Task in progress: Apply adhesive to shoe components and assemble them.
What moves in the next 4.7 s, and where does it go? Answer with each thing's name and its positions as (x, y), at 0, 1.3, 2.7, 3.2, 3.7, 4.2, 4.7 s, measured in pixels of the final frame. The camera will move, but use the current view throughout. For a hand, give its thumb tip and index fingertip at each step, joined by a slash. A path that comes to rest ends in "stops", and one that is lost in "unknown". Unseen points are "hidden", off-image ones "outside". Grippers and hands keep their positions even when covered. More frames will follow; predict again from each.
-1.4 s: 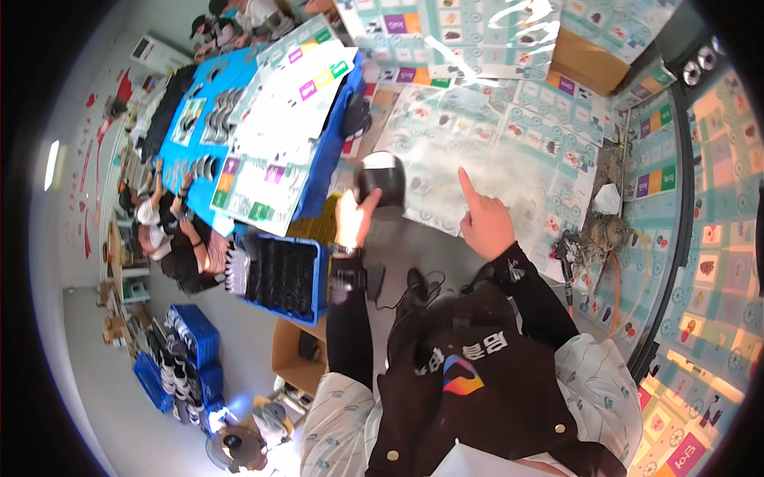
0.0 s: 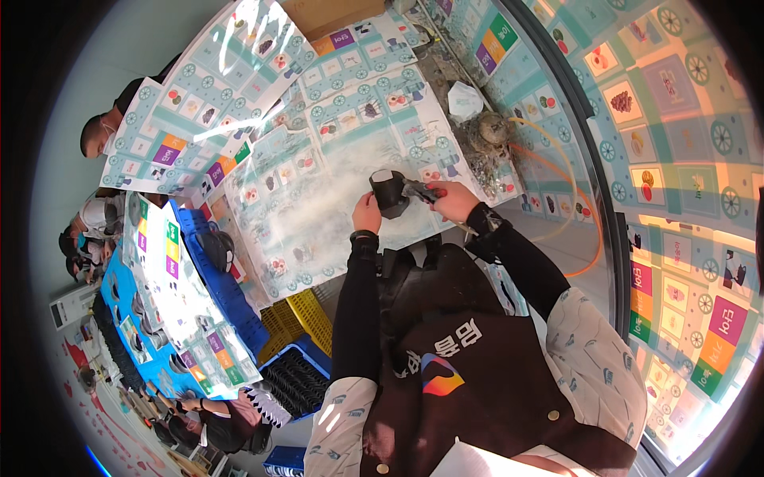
black curved shoe piece: (389, 193) (386, 194) (387, 193) (382, 194) (382, 194) (383, 193) (327, 199)
adhesive spray gun with hoses: (420, 191) (415, 200) (412, 181) (405, 185) (404, 200) (435, 182) (454, 181)
left hand: (373, 193)/(370, 189) (371, 192)/(369, 191) (364, 194)/(361, 190) (347, 199)/(343, 194) (337, 203)/(335, 199) (379, 186)/(338, 192) (354, 200)/(297, 194)
right hand: (436, 202)/(425, 193) (431, 204)/(428, 200) (415, 190)/(411, 187) (410, 196)/(400, 187) (417, 199)/(409, 197) (441, 189)/(435, 180) (466, 186)/(461, 163)

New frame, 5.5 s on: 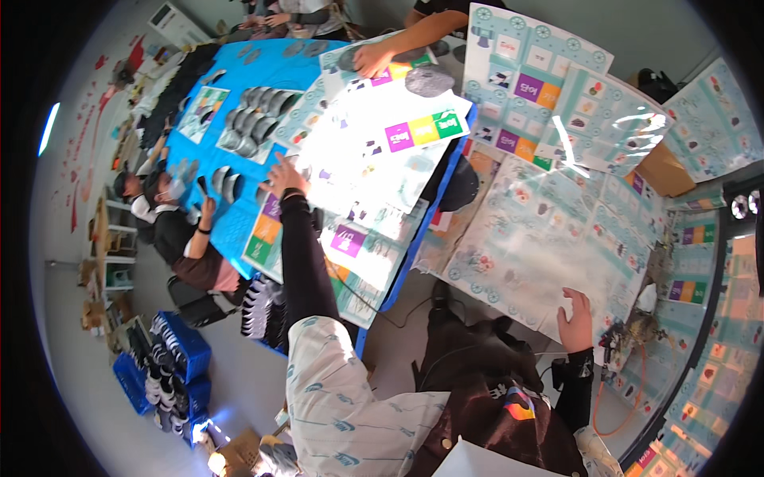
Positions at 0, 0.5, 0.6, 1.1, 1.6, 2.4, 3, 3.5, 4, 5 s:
black curved shoe piece: hidden hidden hidden hidden hidden hidden (498, 237) (603, 325) (606, 335) (608, 321)
left hand: (310, 168)/(276, 150) (296, 250)/(262, 262) (311, 281)/(300, 288) (322, 291)/(323, 289) (421, 270)/(412, 264) (452, 203)/(455, 209) (471, 223)/(465, 224) (575, 319)/(570, 308) (576, 316)/(569, 311) (582, 302)/(576, 297)
right hand: (565, 309)/(568, 291) (556, 305)/(556, 287) (557, 308)/(557, 289) (547, 459)/(592, 466) (589, 368)/(602, 346) (596, 352)/(597, 342) (584, 345)/(586, 335) (591, 314)/(590, 315) (601, 347)/(611, 339) (612, 340)/(610, 333)

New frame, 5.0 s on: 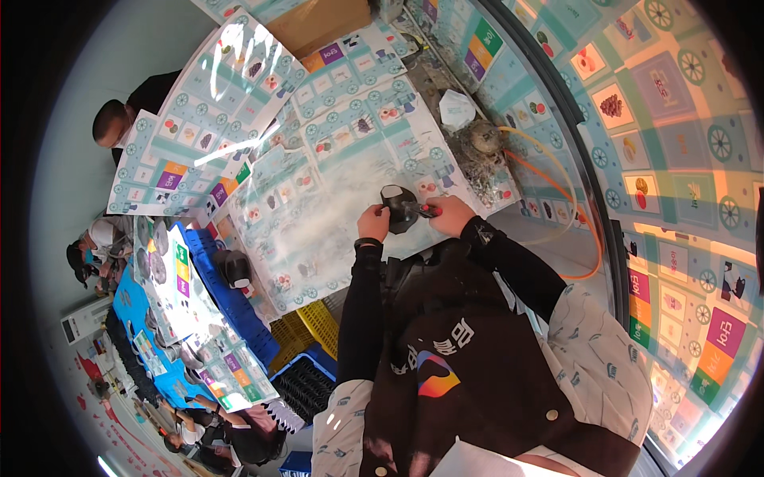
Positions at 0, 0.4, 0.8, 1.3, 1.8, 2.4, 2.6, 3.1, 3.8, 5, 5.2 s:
black curved shoe piece: (400, 207) (401, 209) (403, 208) (400, 209) (403, 209) (396, 210) (399, 208) (399, 208) (388, 201) (200, 340) (199, 341)
adhesive spray gun with hoses: (426, 210) (428, 206) (431, 206) (426, 222) (429, 220) (420, 222) (420, 206) (416, 216) (448, 197) (457, 191) (453, 197)
left hand: (386, 205)/(381, 204) (390, 205)/(381, 202) (393, 204)/(385, 203) (385, 205)/(380, 204) (390, 204)/(382, 201) (379, 207)/(372, 203) (366, 207)/(362, 204) (332, 226)/(332, 223) (408, 203)/(353, 198) (211, 334)/(185, 343) (205, 332)/(187, 342)
right hand: (434, 210)/(428, 205) (435, 212)/(430, 204) (442, 214)/(439, 207) (438, 224)/(435, 220) (442, 226)/(438, 221) (434, 228)/(426, 222) (427, 215)/(423, 201) (427, 221)/(416, 213) (457, 206)/(458, 195) (436, 224)/(431, 216) (431, 230)/(426, 219)

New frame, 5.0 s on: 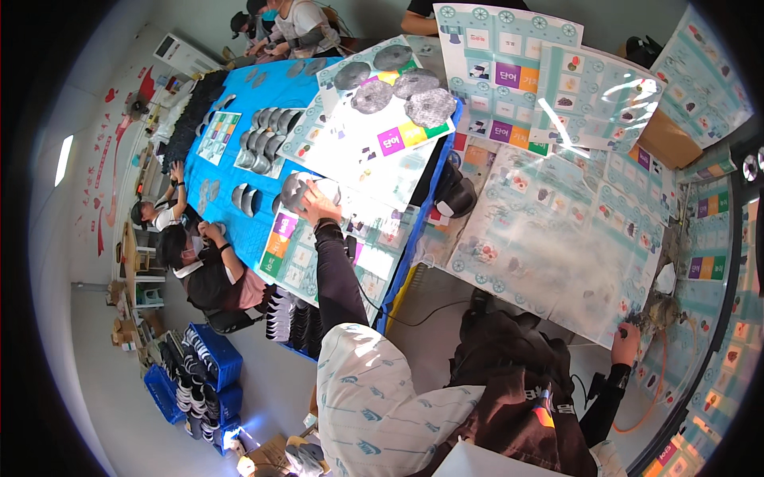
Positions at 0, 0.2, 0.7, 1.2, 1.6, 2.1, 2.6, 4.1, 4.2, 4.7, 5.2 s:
black curved shoe piece: hidden hidden (447, 183) (557, 251) (620, 318) (610, 303) stops
adhesive spray gun with hoses: (634, 322) (630, 323) (629, 329) (629, 329) (629, 329) (629, 322) (635, 317) (626, 328) (627, 329) (620, 335) (628, 313)
left hand: (340, 202)/(306, 178) (337, 195)/(310, 179) (469, 187)/(466, 171) (532, 249)/(525, 235) (597, 308)/(590, 301) (590, 293)/(583, 284) (594, 289)/(585, 281) (588, 289)/(582, 281) (588, 288)/(582, 278) (592, 290)/(587, 281) (570, 272)/(565, 268)
right hand: (620, 331)/(623, 324) (617, 331)/(621, 323) (615, 350)/(621, 344) (597, 327)/(593, 318) (601, 317)/(601, 308) (617, 335)/(629, 322) (626, 326)/(624, 318) (618, 337)/(615, 333) (620, 335)/(617, 331) (613, 342)/(611, 339) (618, 316)/(614, 312)

